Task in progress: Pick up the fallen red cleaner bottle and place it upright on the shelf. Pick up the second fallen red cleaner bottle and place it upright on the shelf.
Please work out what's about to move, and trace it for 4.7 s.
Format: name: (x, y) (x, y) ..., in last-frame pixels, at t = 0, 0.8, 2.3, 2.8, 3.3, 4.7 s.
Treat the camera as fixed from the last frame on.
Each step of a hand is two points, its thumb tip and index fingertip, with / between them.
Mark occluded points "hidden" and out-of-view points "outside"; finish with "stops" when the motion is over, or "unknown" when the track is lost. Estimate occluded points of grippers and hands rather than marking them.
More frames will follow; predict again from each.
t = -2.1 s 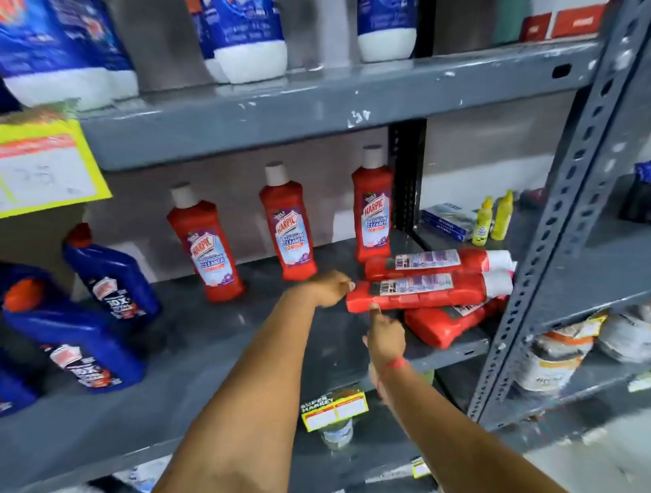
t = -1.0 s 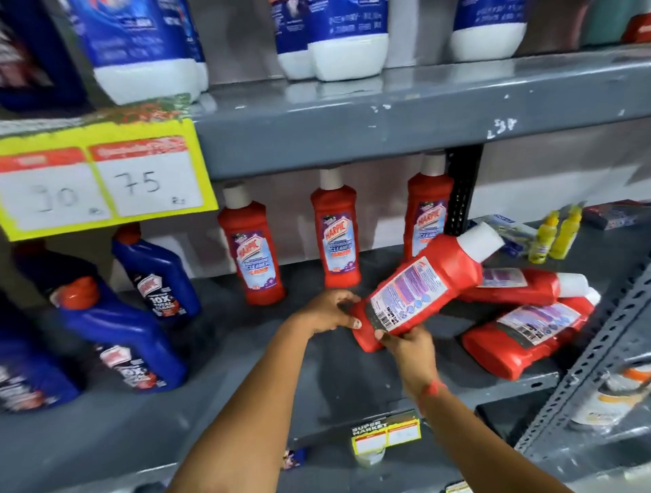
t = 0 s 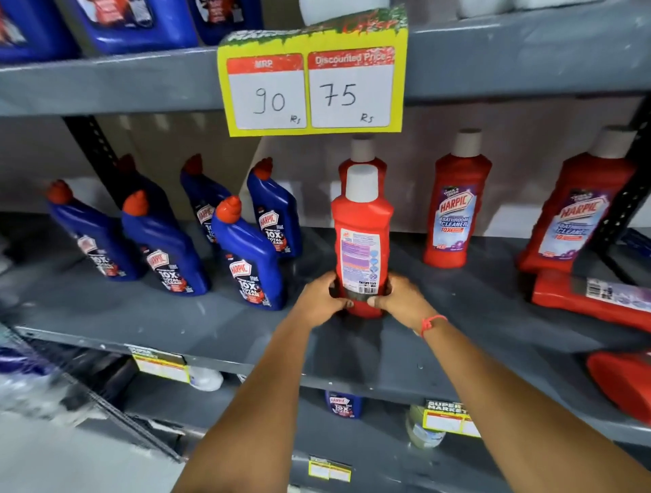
red Harpic cleaner bottle: (361, 247) (355, 244) (348, 245) stops
red Harpic cleaner bottle: (608, 299) (608, 299) (608, 299) outside outside (459, 246)
left hand: (350, 304)/(345, 277) (341, 304)/(339, 301) (483, 305)/(491, 314) (590, 298)/(578, 296) (552, 294)/(565, 282) (424, 302)/(430, 295)
right hand: (366, 306)/(364, 277) (343, 315)/(348, 286) (533, 310)/(527, 309) (616, 288)/(604, 302) (599, 286)/(596, 294) (476, 300)/(467, 289)

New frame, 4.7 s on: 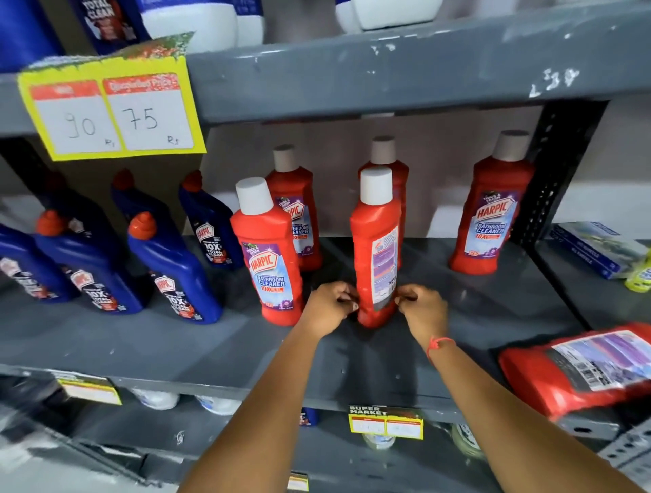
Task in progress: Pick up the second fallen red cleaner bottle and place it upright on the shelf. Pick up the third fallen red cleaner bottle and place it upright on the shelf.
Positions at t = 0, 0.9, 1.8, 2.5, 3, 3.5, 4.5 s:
red Harpic cleaner bottle: (590, 366) (590, 366) (589, 361) (531, 271) (498, 247) (496, 248) (503, 248)
left hand: (351, 309)/(356, 301) (367, 307)/(357, 282) (544, 354)/(535, 358) (497, 324)/(497, 310) (478, 306)/(473, 289) (470, 301)/(474, 289) (479, 310)/(469, 292)
right hand: (399, 303)/(393, 293) (386, 318)/(384, 288) (555, 373)/(607, 379) (514, 334)/(545, 292) (504, 302)/(513, 264) (503, 313)/(508, 290) (506, 317)/(502, 294)

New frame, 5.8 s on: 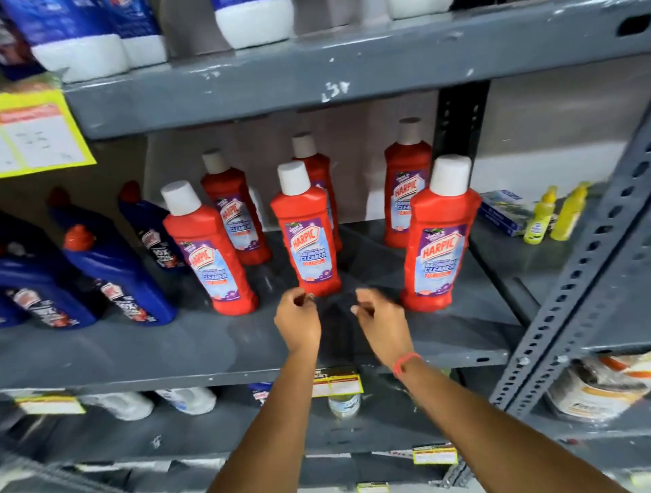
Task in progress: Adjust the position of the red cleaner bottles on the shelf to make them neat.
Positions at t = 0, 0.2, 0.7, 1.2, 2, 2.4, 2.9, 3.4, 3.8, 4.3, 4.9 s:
red Harpic cleaner bottle: (207, 252) (207, 252) (207, 252) (207, 252) (213, 251) (212, 260) (213, 262) (220, 258) (212, 260) (205, 260) (205, 260)
red Harpic cleaner bottle: (306, 233) (308, 232) (312, 238) (316, 247) (324, 247) stops
left hand: (307, 297)/(303, 291) (300, 288)/(286, 274) (309, 296)/(303, 286) (312, 307)/(306, 297) (219, 313)/(223, 302) (216, 321)/(218, 313) (214, 319)/(218, 315) (220, 315)/(223, 309) (208, 312)/(210, 314) (310, 306)/(302, 294) (320, 305)/(314, 297)
right hand: (355, 311)/(356, 295) (330, 290)/(341, 270) (331, 298)/(336, 277) (336, 308)/(340, 292) (232, 308)/(242, 293) (231, 320)/(243, 303) (236, 323)/(246, 307) (241, 320)/(250, 303) (243, 319)/(254, 306) (331, 311)/(347, 294) (337, 306)/(344, 287)

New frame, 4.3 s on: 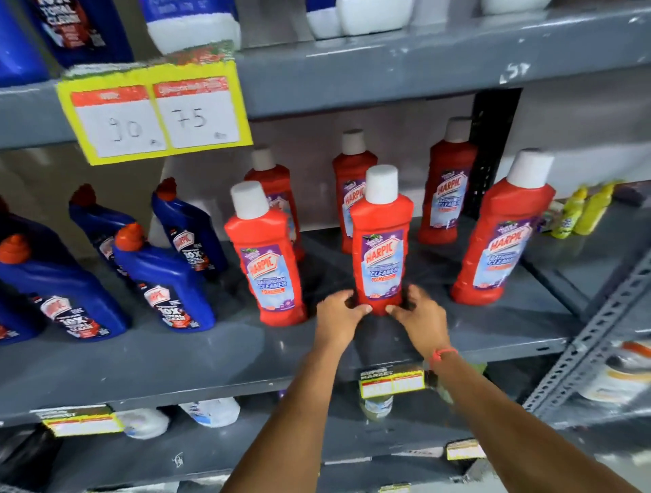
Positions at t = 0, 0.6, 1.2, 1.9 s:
left hand: (370, 303)/(355, 292) (377, 302)/(367, 295) (381, 307)/(371, 309) (471, 290)/(462, 286)
right hand: (389, 308)/(400, 291) (395, 303)/(397, 283) (427, 307)/(425, 302) (493, 296)/(488, 280)

